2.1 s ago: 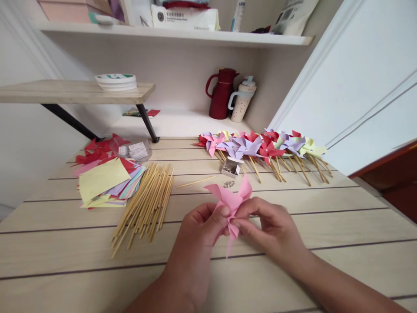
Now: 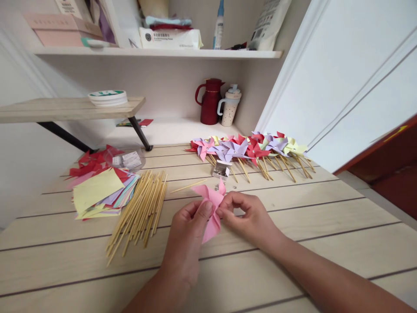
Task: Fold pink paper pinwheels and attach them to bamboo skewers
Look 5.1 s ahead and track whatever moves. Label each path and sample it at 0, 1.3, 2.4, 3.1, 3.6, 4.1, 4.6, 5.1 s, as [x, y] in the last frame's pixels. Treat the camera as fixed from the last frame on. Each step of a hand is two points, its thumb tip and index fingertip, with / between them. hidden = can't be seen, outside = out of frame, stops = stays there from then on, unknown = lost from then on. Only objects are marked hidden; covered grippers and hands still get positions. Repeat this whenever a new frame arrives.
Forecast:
pink paper pinwheel: [212, 205] [209, 200] [211, 202] [221, 196] [221, 199] [211, 199] [211, 202] [203, 197]
left hand: [215, 201]/[218, 208] [215, 202]/[207, 191] [214, 203]/[211, 197] [214, 197]/[221, 201] [216, 200]/[220, 203] [209, 198]/[207, 202] [207, 198]/[206, 203] [200, 192]/[201, 193]
right hand: [218, 211]/[226, 218] [225, 200]/[224, 198] [213, 219]/[211, 203] [225, 199]/[227, 205] [223, 203]/[227, 210] [238, 187]/[221, 204] [223, 212]/[214, 193] [234, 202]/[217, 195]

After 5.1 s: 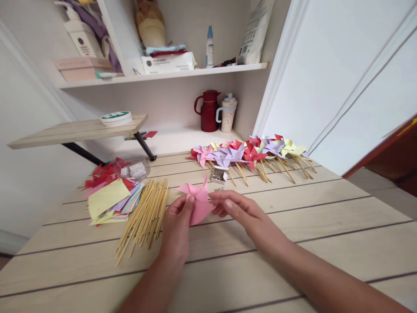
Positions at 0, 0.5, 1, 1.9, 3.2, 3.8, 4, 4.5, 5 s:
pink paper pinwheel: [197, 201] [204, 205] [215, 205] [220, 217] [224, 248] [221, 249] [221, 251] [207, 247] [200, 252]
left hand: [196, 197]/[198, 198] [199, 199]/[202, 204] [216, 211]/[212, 229] [199, 229]/[180, 206] [209, 245]/[209, 241] [207, 245]/[217, 234] [220, 251]/[218, 229] [199, 241]/[202, 228] [194, 242]/[198, 228]
right hand: [223, 203]/[210, 198] [215, 226]/[218, 182] [220, 211]/[217, 183] [217, 223]/[220, 202] [223, 253]/[222, 232] [226, 244]/[223, 231] [228, 245]/[228, 235] [226, 277]/[230, 220] [225, 279]/[212, 254]

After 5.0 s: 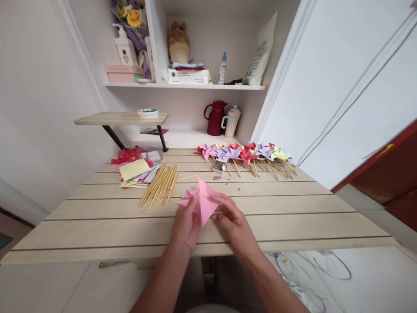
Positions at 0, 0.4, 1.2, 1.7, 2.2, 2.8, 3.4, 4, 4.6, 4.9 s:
pink paper pinwheel: [203, 201] [204, 202] [206, 204] [207, 200] [210, 205] [208, 204] [215, 200] [216, 194] [214, 198] [214, 201]
left hand: [200, 193]/[202, 191] [205, 197]/[208, 193] [206, 197]/[208, 193] [208, 199]/[209, 195] [211, 201]/[210, 198] [213, 203]/[201, 185] [219, 203]/[213, 171] [213, 196]/[220, 204] [213, 200]/[212, 204] [212, 199]/[212, 203]
right hand: [216, 217]/[210, 200] [214, 212]/[213, 209] [217, 210]/[215, 213] [212, 210]/[212, 212] unknown

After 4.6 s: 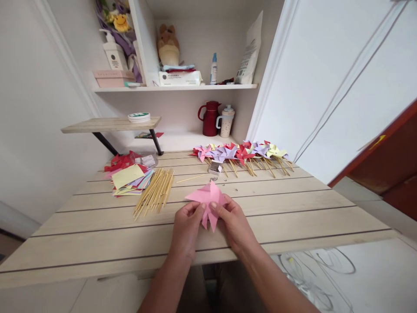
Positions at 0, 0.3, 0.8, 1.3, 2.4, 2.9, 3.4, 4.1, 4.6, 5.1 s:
pink paper pinwheel: [209, 203] [210, 205] [209, 200] [200, 205] [204, 211] [204, 213] [203, 208] [201, 214] stops
left hand: [208, 205]/[208, 208] [207, 204]/[208, 208] [209, 203]/[208, 208] [202, 205]/[203, 203] [207, 213]/[204, 216] [207, 214]/[205, 217] [205, 208]/[204, 214] [203, 212]/[202, 217] stops
right hand: [212, 204]/[212, 204] [213, 203]/[213, 204] [214, 202]/[215, 197] [213, 222]/[210, 205] [209, 226]/[211, 231] [209, 222]/[215, 229] [207, 221]/[213, 227] [204, 225]/[211, 230] stops

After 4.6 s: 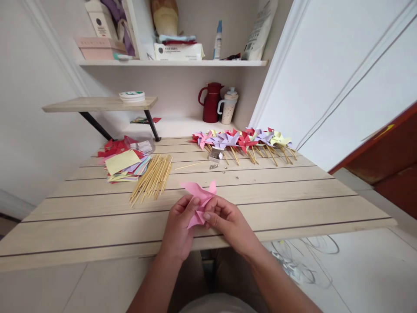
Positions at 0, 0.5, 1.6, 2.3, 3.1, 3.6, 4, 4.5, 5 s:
pink paper pinwheel: [200, 202] [200, 202] [194, 199] [205, 204] [209, 206] [210, 207] [209, 206] [209, 204] [210, 198]
left hand: [201, 200]/[200, 204] [200, 200]/[200, 204] [193, 196]/[193, 196] [202, 201]/[200, 202] [206, 204]/[205, 205] [206, 204]/[206, 205] [206, 204]/[205, 204] [206, 202]/[205, 202] [210, 201]/[212, 205]
right hand: [204, 214]/[209, 218] [204, 215]/[208, 218] [214, 203]/[215, 199] [214, 206]/[214, 204] [212, 208]/[211, 203] [214, 206]/[213, 204] [211, 211]/[210, 205] [211, 207]/[208, 200] [212, 204]/[210, 197]

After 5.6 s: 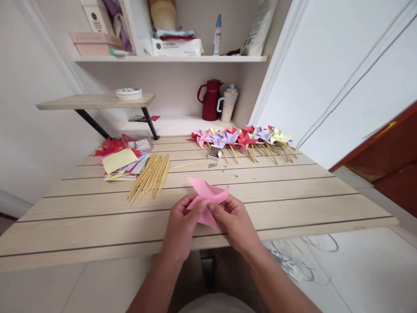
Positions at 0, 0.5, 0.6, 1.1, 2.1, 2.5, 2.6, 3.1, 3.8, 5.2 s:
pink paper pinwheel: [207, 201] [204, 179] [199, 166] [179, 150] [192, 154] [200, 157] [199, 158] [203, 158] [209, 157] [214, 157]
left hand: [207, 202]/[207, 201] [206, 178]/[206, 176] [199, 166]/[198, 165] [182, 149]/[179, 150] [195, 154]/[192, 155] [201, 156]/[200, 158] [201, 156]/[200, 159] [204, 158]/[202, 161] [211, 160]/[209, 165] [215, 161]/[213, 166]
right hand: [209, 205]/[206, 199] [208, 179]/[207, 180] [209, 163]/[207, 165] [221, 146]/[219, 144] [211, 167]/[209, 154] [209, 168]/[205, 167] [208, 168]/[204, 166] [207, 168]/[207, 172] [213, 163]/[214, 168] [217, 162]/[218, 165]

